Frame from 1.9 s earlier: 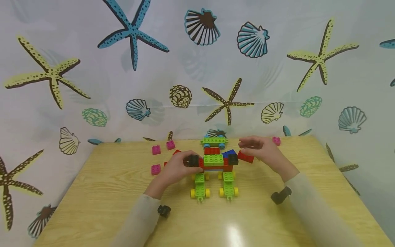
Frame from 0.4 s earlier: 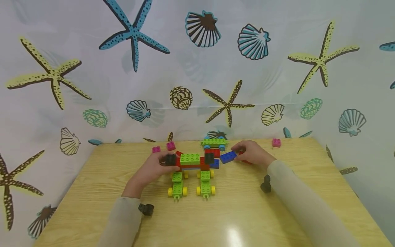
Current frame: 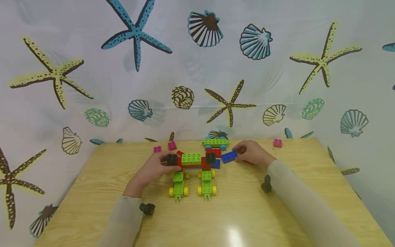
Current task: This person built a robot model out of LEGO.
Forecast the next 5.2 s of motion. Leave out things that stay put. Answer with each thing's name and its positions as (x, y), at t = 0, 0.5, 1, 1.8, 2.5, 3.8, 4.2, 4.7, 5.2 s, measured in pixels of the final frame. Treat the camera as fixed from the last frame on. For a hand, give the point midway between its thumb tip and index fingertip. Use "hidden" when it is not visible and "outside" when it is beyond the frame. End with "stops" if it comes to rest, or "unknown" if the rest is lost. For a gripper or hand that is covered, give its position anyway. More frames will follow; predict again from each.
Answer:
blue 2x4 brick: (229, 157) (229, 150) (222, 140) (192, 152) (191, 154) stops
right hand: (220, 151) (221, 146) (213, 139) (187, 149) (186, 152) (179, 151) (179, 151) (183, 153) (184, 152)

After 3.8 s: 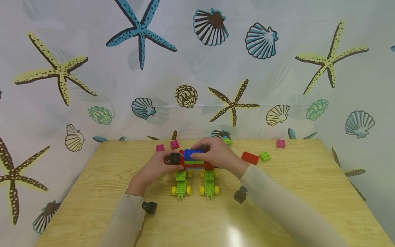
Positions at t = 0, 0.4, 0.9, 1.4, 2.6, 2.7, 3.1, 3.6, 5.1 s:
LEGO robot model with green wheeled feet: (194, 172) (194, 172) (195, 171) (194, 172) (177, 169) (177, 169) (177, 169) (177, 169) (191, 170)
blue 2x4 brick: (194, 154) (194, 154) (194, 155) (194, 155) (175, 152) (175, 151) (175, 152) (176, 152) (190, 153)
blue 2x4 brick: hidden hidden hidden hidden (215, 162) (215, 162) (215, 162) (216, 161) (219, 144)
left hand: (175, 157) (175, 156) (175, 157) (174, 156) (159, 156) (159, 156) (159, 156) (159, 156) (171, 156)
right hand: (182, 150) (182, 150) (186, 152) (187, 151) (207, 157) (207, 158) (208, 158) (209, 157) (212, 141)

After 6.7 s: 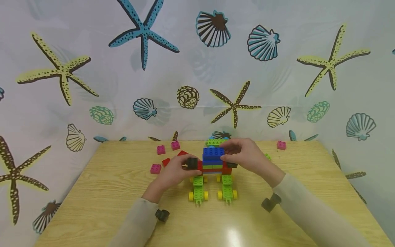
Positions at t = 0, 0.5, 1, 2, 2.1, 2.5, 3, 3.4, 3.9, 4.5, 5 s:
right hand: (208, 150) (205, 150) (196, 149) (198, 150) (201, 150) (203, 151) (203, 152) (204, 153) (204, 153) (216, 149) (229, 144)

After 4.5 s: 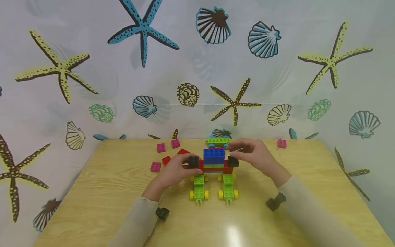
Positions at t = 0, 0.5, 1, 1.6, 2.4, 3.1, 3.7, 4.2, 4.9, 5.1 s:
red 2x4 brick: (255, 157) (255, 157) (255, 157) (251, 157) (249, 157) (248, 153) (243, 148) (233, 145) (224, 147) (224, 148)
right hand: (217, 147) (229, 142) (235, 146) (238, 151) (235, 153) (234, 150) (230, 144) (222, 142) (214, 144) (214, 146)

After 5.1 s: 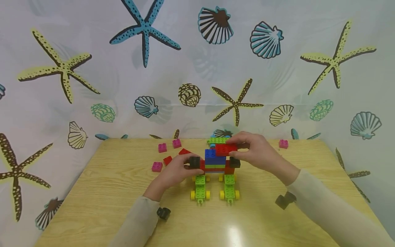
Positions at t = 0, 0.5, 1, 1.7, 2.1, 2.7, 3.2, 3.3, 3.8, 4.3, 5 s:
LEGO robot model with green wheeled feet: (215, 174) (215, 174) (215, 174) (215, 175) (215, 175) (221, 174) (240, 174) (242, 174) stops
blue 2x4 brick: (215, 162) (215, 162) (215, 163) (215, 163) (212, 163) (219, 163) (240, 161) (242, 161) stops
blue 2x4 brick: (215, 154) (215, 154) (214, 155) (214, 155) (213, 155) (219, 154) (240, 153) (242, 153) stops
red 2x4 brick: (226, 149) (226, 150) (227, 150) (226, 151) (226, 150) (232, 150) (252, 149) (255, 149) stops
red 2x4 brick: (185, 152) (185, 152) (185, 152) (185, 152) (185, 152) (185, 152) (185, 152) (188, 155) (188, 155) (190, 158) (190, 157)
left hand: (192, 161) (192, 161) (192, 161) (192, 161) (192, 161) (190, 165) (179, 156) stops
right hand: (215, 146) (215, 148) (214, 148) (204, 148) (202, 150) (208, 150) (227, 149) (229, 150) stops

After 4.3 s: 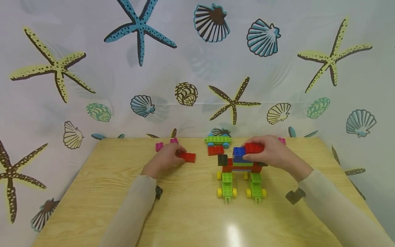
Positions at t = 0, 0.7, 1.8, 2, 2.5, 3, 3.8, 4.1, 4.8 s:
LEGO robot model with green wheeled feet: (241, 172) (241, 173) (241, 173) (242, 173) (236, 174) (230, 175) stops
blue 2x4 brick: (242, 161) (242, 161) (242, 161) (242, 161) (236, 162) (228, 163) stops
blue 2x4 brick: (242, 152) (242, 152) (242, 153) (242, 153) (236, 154) (227, 158) (225, 160) stops
red 2x4 brick: (255, 148) (255, 148) (255, 149) (254, 149) (248, 149) (241, 150) stops
red 2x4 brick: (187, 157) (187, 157) (199, 145) (204, 145) (217, 148) (220, 149) (219, 151) stops
left hand: (177, 153) (178, 152) (185, 143) (190, 142) (200, 143) (203, 145) (203, 148) stops
right hand: (228, 148) (228, 149) (228, 149) (228, 149) (223, 150) (216, 151) stops

